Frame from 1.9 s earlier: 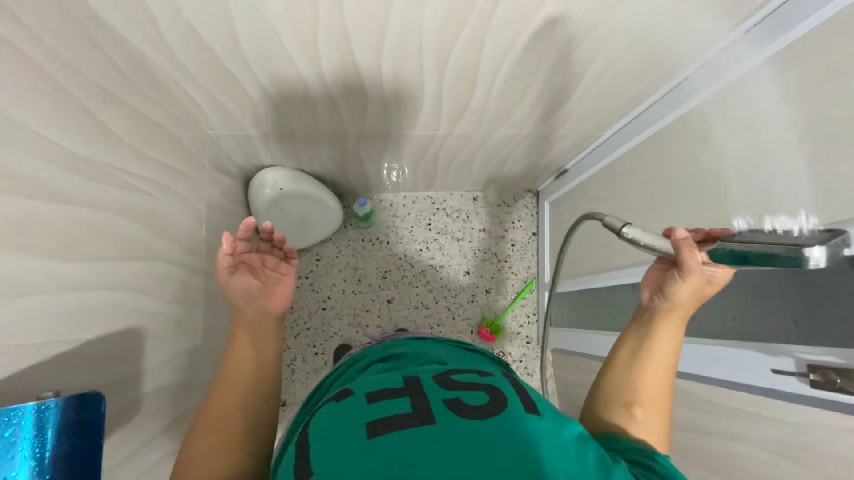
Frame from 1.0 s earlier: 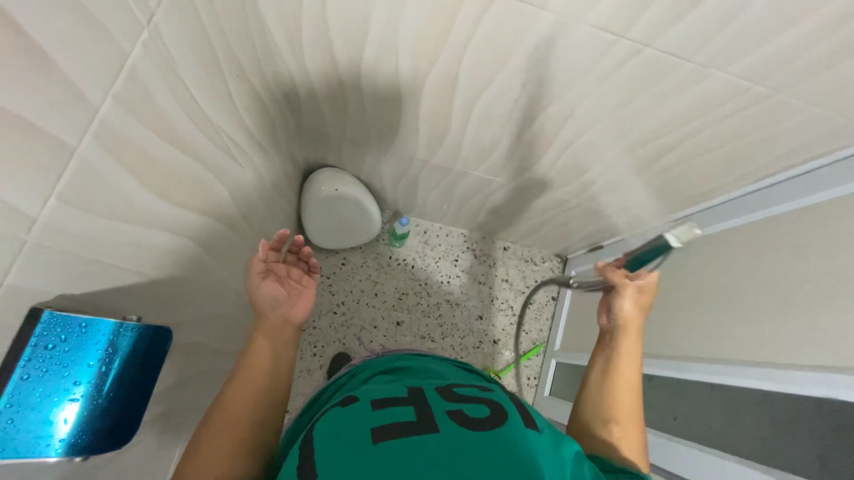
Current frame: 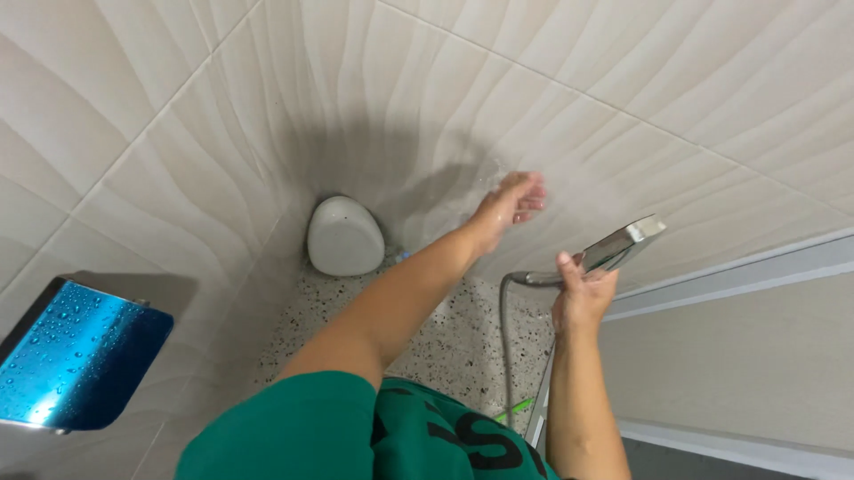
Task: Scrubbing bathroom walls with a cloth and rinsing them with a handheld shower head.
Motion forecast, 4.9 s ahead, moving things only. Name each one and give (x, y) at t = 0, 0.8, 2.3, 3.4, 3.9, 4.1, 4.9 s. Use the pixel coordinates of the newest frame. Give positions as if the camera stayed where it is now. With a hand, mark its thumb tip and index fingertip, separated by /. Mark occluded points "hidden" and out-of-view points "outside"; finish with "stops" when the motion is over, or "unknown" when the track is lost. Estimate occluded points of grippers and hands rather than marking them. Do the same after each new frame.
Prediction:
chrome handheld shower head with hose: (608, 251) (591, 248) (533, 189) (571, 247) (584, 334) (656, 374) (672, 445)
left hand: (527, 180)/(535, 183) (531, 299)/(539, 266) (341, 301)/(343, 284) (321, 303)/(323, 288) (359, 290)/(364, 277) (373, 283)/(379, 271) (409, 279)/(416, 268)
right hand: (559, 257)/(593, 249) (612, 150)/(585, 140) (510, 218)/(535, 187) (539, 269)/(566, 261) (559, 352)/(583, 344) (608, 374)/(637, 374) (626, 425)/(651, 434)

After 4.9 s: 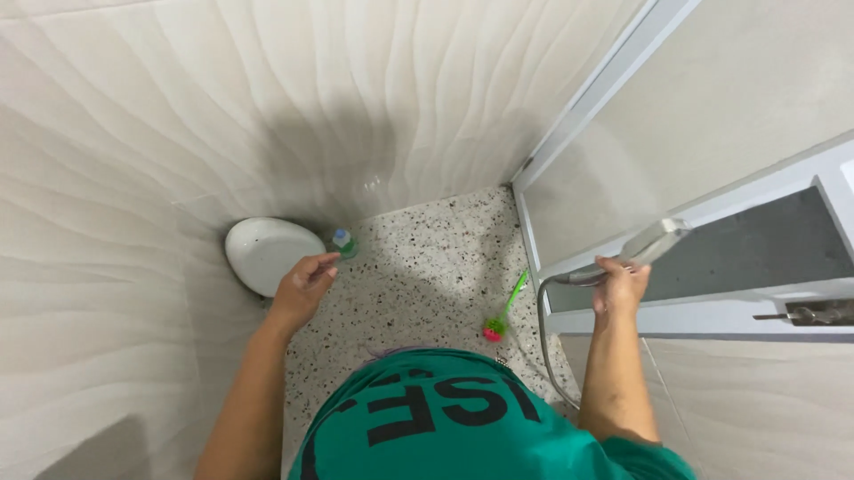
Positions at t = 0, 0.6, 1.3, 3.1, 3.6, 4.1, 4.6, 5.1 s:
chrome handheld shower head with hose: (640, 251) (636, 258) (629, 272) (650, 150) (845, 131) (643, 153) (673, 153) (671, 196)
right hand: (597, 259)/(621, 252) (600, 270)/(624, 268) (595, 280)/(620, 284) (614, 169)/(640, 170) (743, 122)/(794, 122) (599, 182)/(626, 180) (617, 170)/(645, 165) (610, 187)/(637, 183)

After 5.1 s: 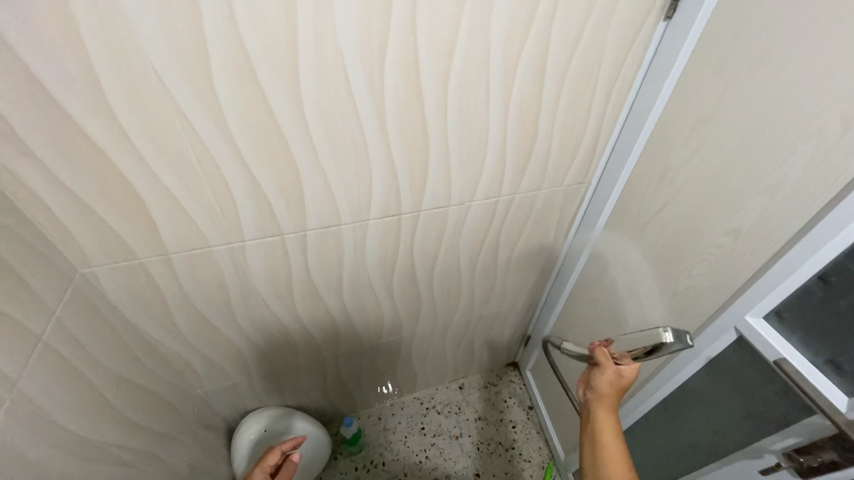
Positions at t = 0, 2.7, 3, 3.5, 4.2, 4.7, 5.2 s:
chrome handheld shower head with hose: (640, 348) (477, 245) (527, 276) (451, 310) (484, 340) (514, 341) (500, 284)
left hand: (298, 447)/(303, 437) outside outside outside outside outside outside
right hand: (587, 344)/(609, 340) (458, 276)/(470, 258) (492, 293)/(508, 283) (438, 343)/(453, 332) (476, 369)/(489, 359) (503, 373)/(515, 360) (449, 305)/(463, 283)

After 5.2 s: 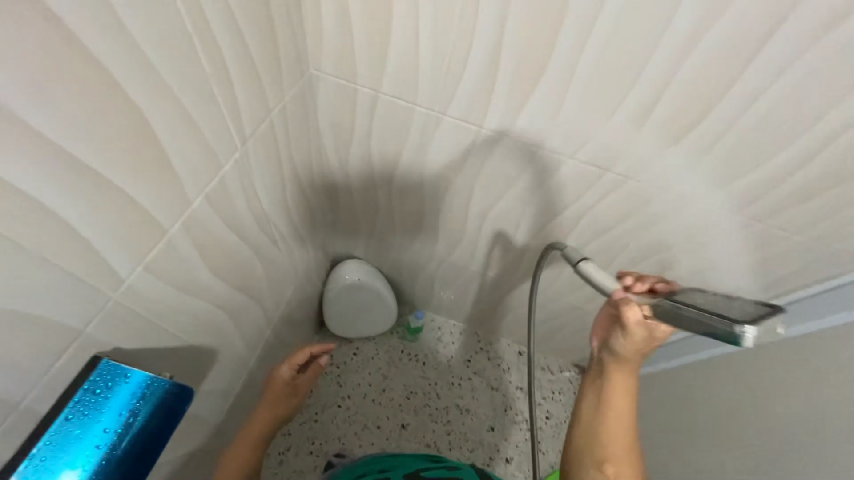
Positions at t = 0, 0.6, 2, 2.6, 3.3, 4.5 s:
chrome handheld shower head with hose: (694, 312) (585, 230) (551, 314) (663, 365) outside outside
left hand: (326, 360)/(333, 351) (315, 357)/(321, 350) (340, 370)/(349, 362) (381, 358)/(389, 351) (440, 346)/(446, 342) (482, 350)/(490, 344)
right hand: (612, 294)/(647, 284) (548, 248)/(569, 239) (536, 343)/(552, 333) (620, 377)/(648, 365) (722, 460)/(756, 466) outside

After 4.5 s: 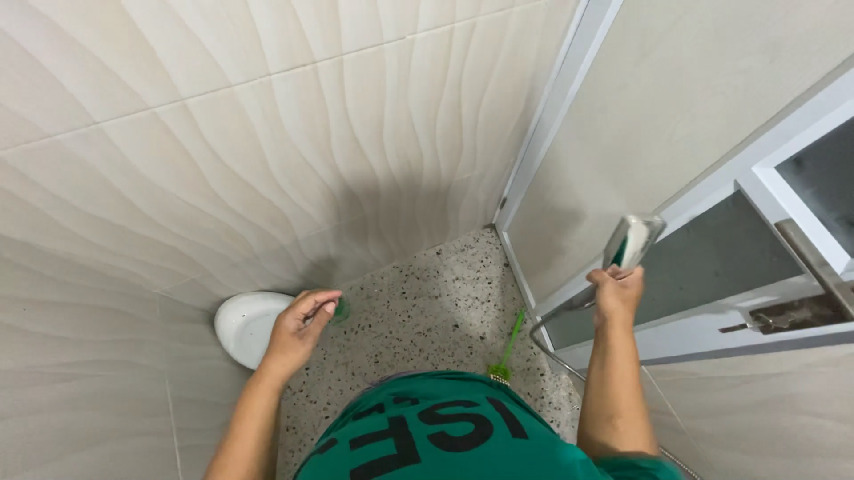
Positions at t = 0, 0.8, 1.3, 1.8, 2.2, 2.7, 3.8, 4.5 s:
chrome handheld shower head with hose: (623, 251) (634, 319) (711, 388) (626, 419) (677, 453) (686, 462) (519, 442) (560, 446)
left hand: (334, 308)/(340, 297) (307, 390)/(316, 375) (311, 435)/(320, 416) (277, 430)/(292, 418) (377, 444)/(383, 432) (470, 478)/(474, 458) outside outside
right hand: (593, 272)/(619, 265) (597, 342)/(626, 333) (650, 395)/(688, 388) (581, 441)/(610, 427) outside/(666, 457) outside outside outside

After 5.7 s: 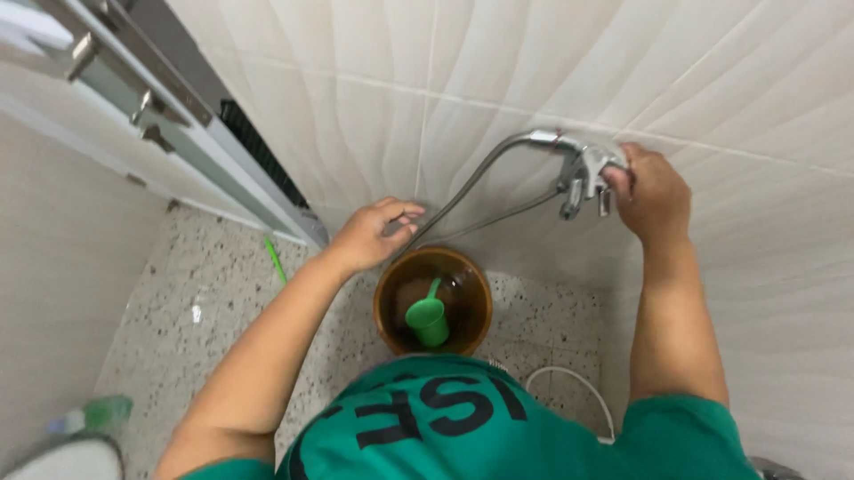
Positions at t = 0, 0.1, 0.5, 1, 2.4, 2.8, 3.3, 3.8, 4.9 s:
chrome handheld shower head with hose: (594, 149) (588, 159) (611, 158) (515, 225) (515, 225) (515, 225) hidden hidden hidden
green and pink toilet brush: (276, 260) (276, 260) (276, 260) (276, 260) (276, 260) (276, 260) (276, 260) (276, 260) (328, 295)
plastic bottle with green label and blue cap: (93, 417) (93, 417) (93, 417) (93, 417) (93, 417) (93, 417) (93, 417) (93, 417) (173, 425)
white-framed door with frosted glass: (140, 133) (140, 133) (140, 133) (140, 133) (189, 153) (163, 160) (384, 153) stops
left hand: (412, 235)/(420, 216) (395, 253)/(404, 237) (401, 267)/(404, 249) (428, 279)/(433, 259) (155, 449)/(154, 432) (102, 453)/(97, 441) (140, 443)/(133, 437) (142, 415)/(115, 419) (176, 436)/(162, 433)
right hand: (604, 173)/(622, 149) (606, 176)/(621, 155) (634, 195)/(647, 180) (610, 193)/(591, 185) (231, 81)/(249, 36) (250, 110)/(260, 87) (179, 220)/(180, 213) (266, 283)/(266, 277) (323, 290)/(320, 273)

